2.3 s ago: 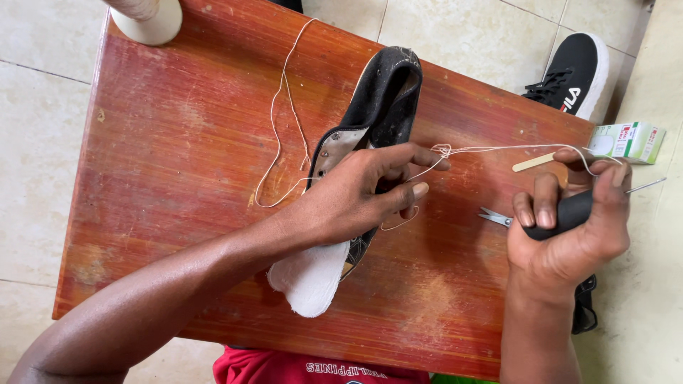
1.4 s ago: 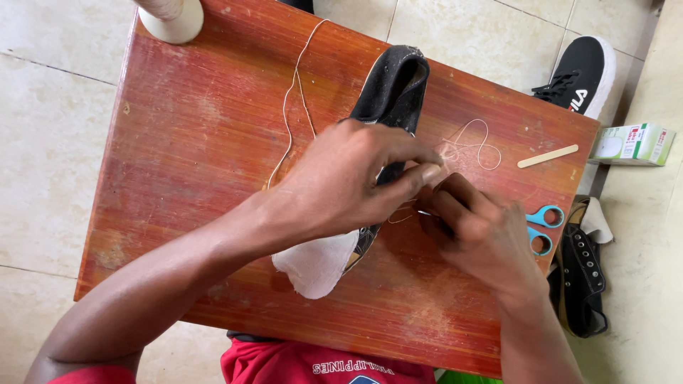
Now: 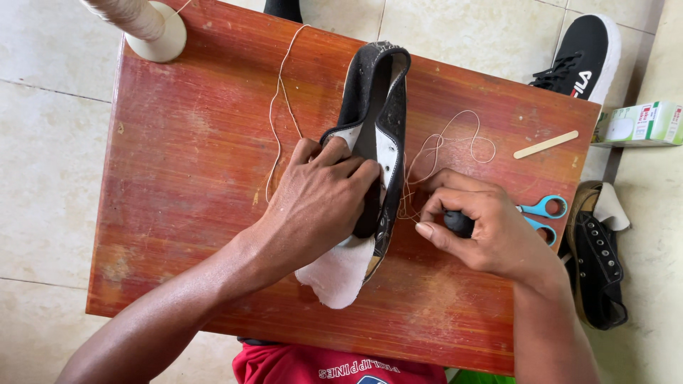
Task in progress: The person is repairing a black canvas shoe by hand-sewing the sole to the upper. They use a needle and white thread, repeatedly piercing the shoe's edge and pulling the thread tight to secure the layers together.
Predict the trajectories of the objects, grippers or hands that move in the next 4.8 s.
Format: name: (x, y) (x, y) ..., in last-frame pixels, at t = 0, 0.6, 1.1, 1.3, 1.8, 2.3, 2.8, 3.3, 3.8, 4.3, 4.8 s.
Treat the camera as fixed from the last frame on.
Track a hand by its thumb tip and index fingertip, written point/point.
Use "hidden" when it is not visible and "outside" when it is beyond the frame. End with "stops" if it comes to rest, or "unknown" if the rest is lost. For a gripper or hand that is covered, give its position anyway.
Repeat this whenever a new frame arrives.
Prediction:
black canvas shoe with white tongue: (368, 173) (369, 175) (355, 175) (355, 175) (356, 172) (360, 172) (360, 169) (366, 170) (363, 168) (349, 160) (353, 160)
black-handled sewing awl: (457, 222) (468, 218) (458, 222) (463, 222) (463, 220) (462, 215) (461, 211) (481, 188) (451, 205) (450, 216) (445, 214)
white thread: (425, 171) (423, 186) (420, 193) (421, 194) (420, 192) (423, 187) (428, 181) (432, 188) (442, 160) (433, 175) (433, 175)
left hand: (358, 185)/(359, 188) (355, 188)/(359, 188) (242, 163)/(248, 155) (281, 158)/(282, 137) (354, 210)/(363, 203) (344, 207)/(360, 194) (341, 209)/(365, 206) (352, 214)/(355, 211) (380, 209)/(359, 205) (360, 220)/(354, 206) (367, 216)/(361, 193)
right hand: (418, 225)/(432, 232) (430, 229)/(436, 238) (422, 234)/(427, 241) (428, 235)/(432, 242) (425, 230)/(422, 240) (426, 226)/(429, 234) (426, 218)/(429, 227) (448, 183)/(455, 199) (434, 208)/(424, 184) (427, 221)/(419, 201) (421, 218)/(414, 200)

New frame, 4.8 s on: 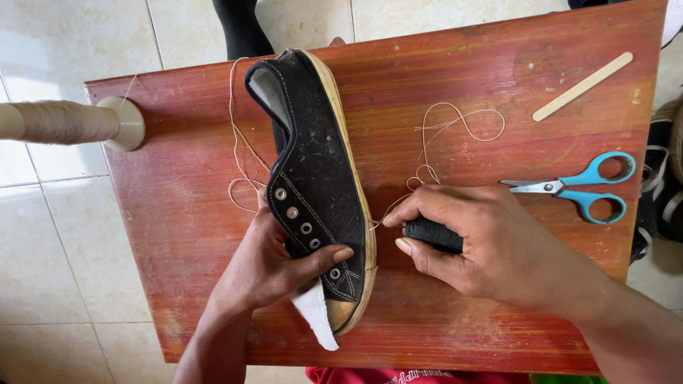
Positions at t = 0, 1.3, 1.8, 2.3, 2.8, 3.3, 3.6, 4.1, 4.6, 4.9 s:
black canvas shoe with white tongue: (318, 192) (319, 193) (340, 194) (341, 198) (337, 196) (347, 194) stops
black-handled sewing awl: (430, 233) (426, 229) (422, 229) (398, 233) (412, 226) stops
white thread: (420, 176) (420, 176) (420, 176) (420, 176) (297, 235) (407, 183) (392, 201) (418, 165) (420, 165) (415, 174)
left hand: (349, 249)/(339, 222) (354, 253)/(349, 222) (377, 255)/(347, 247) (376, 259)/(352, 253) (259, 242)/(251, 222) (315, 246)/(307, 258) (312, 310)/(304, 307) (337, 227)/(338, 233) (344, 234)/(352, 229) (329, 244)/(347, 226)
right hand: (401, 245)/(390, 223) (396, 235)/(397, 224) (417, 227)/(427, 225) (394, 229)/(395, 217) (409, 227)/(409, 218) (407, 229)/(411, 219) (410, 228)/(411, 217) (404, 227)/(405, 211) stops

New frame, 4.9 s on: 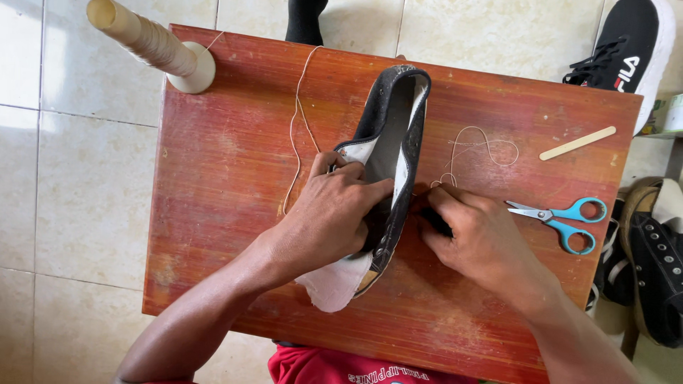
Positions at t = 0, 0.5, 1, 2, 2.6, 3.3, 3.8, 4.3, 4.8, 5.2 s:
black-handled sewing awl: (433, 221) (469, 215) (478, 212) (470, 205) (487, 209) (461, 221) (457, 214) (456, 207) (476, 200) (466, 215)
white thread: (446, 177) (442, 189) (440, 190) (446, 178) (448, 189) (444, 185) (442, 182) (445, 178) (444, 187) (441, 185)
left hand: (357, 220)/(379, 207) (364, 220)/(388, 205) (359, 222)/(389, 198) (375, 204)/(389, 194) (382, 209)/(388, 205) (382, 217)/(389, 205) stops
right hand: (417, 223)/(427, 209) (432, 225)/(467, 213) (433, 221)/(455, 211) (437, 199)/(442, 205) (447, 227)/(455, 221) (448, 224)/(452, 219) (425, 212)/(426, 204) (417, 205)/(421, 208) (444, 207)/(448, 206) (441, 218)/(449, 210)

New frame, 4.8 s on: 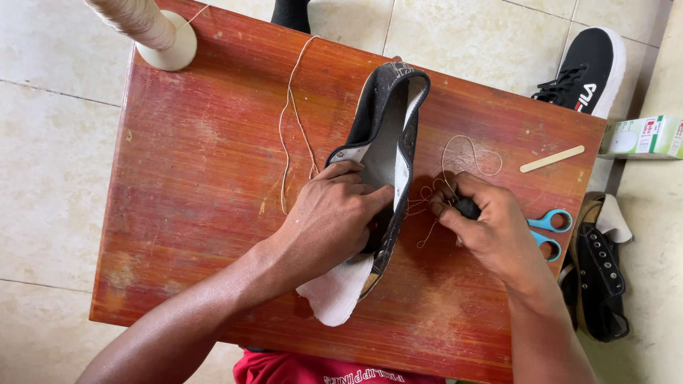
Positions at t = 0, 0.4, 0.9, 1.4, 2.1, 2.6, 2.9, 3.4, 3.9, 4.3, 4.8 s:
black-handled sewing awl: (465, 207) (454, 222) (447, 232) (447, 219) (447, 215) (440, 215) (455, 213) (447, 215) (524, 221) (622, 247) (570, 189)
white thread: (430, 192) (427, 190) (425, 190) (431, 188) (430, 186) (429, 184) (426, 191) (429, 185) (463, 197) (492, 204) (472, 193)
right hand: (433, 212)/(437, 211) (430, 223)/(439, 216) (423, 237)/(434, 231) (412, 213)/(417, 221) (413, 212)/(423, 217) (407, 215)/(423, 220) (418, 217)/(429, 215) (411, 212)/(426, 215) (521, 207)/(512, 206) (670, 228)/(644, 225) (537, 165)/(554, 163)

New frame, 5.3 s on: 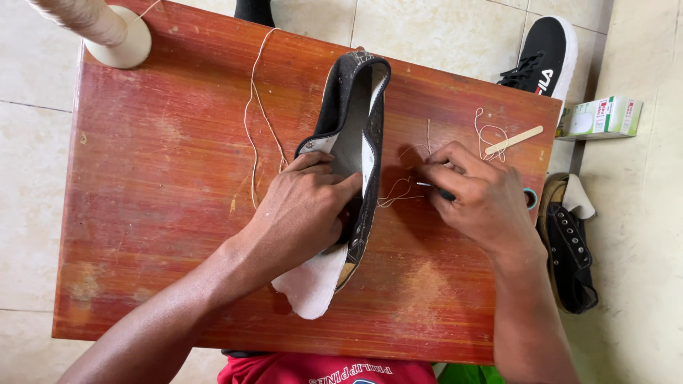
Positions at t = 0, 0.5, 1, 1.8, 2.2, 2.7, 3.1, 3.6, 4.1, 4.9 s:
black-handled sewing awl: (444, 192) (452, 179) (472, 184) (448, 207) (439, 208) (427, 209) (430, 220) (434, 215) (434, 216) (420, 213)
white thread: (406, 189) (412, 180) (417, 189) (396, 193) (394, 195) (391, 197) (386, 214) (391, 209) (396, 212) (393, 201)
left hand: (334, 214)/(353, 193) (334, 212)/(346, 197) (336, 213)/(349, 197) (337, 205)/(337, 204) (340, 212)/(337, 207) (340, 209)/(335, 214) (279, 157)/(279, 171) (349, 192)/(343, 189) (332, 217)/(343, 206) (332, 208)/(335, 211)
right hand: (437, 179)/(424, 171) (443, 164)/(448, 161) (439, 171)/(441, 156) (411, 215)/(413, 209) (412, 213)/(426, 207) (405, 213)/(410, 203) (399, 225)/(414, 222) (404, 218)/(422, 222) (403, 224)/(421, 221) (409, 217)/(418, 215)

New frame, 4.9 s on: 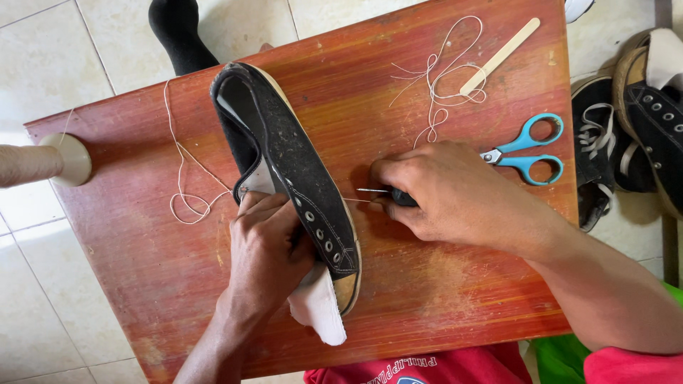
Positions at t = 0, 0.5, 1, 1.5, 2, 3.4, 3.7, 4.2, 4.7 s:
black canvas shoe with white tongue: (297, 194) (294, 194) (283, 198) (283, 199) (302, 198) (315, 192) (311, 193) (310, 197) (307, 198)
black-handled sewing awl: (400, 196) (391, 191) (391, 206) (389, 207) (390, 204) (375, 203) (375, 204) (374, 207) (370, 207)
white thread: (359, 199) (363, 198) (419, 138) (419, 138) (419, 138) (379, 152) (379, 153) (376, 155) (386, 150)
left hand: (296, 232)/(294, 238) (332, 212)/(293, 242) (311, 232)/(301, 228) (313, 234)/(299, 239) (338, 236)/(306, 251) (276, 239)/(272, 237) (291, 258)/(286, 263) (292, 274)/(291, 267) (288, 253)/(287, 249)
right hand: (388, 206)/(398, 200) (376, 196)/(368, 192) (367, 221)/(354, 209) (364, 220)/(352, 211) (376, 215)/(388, 203) (372, 208)/(369, 199) (373, 208)/(374, 200) (371, 211)/(370, 200) (367, 210)/(358, 206)

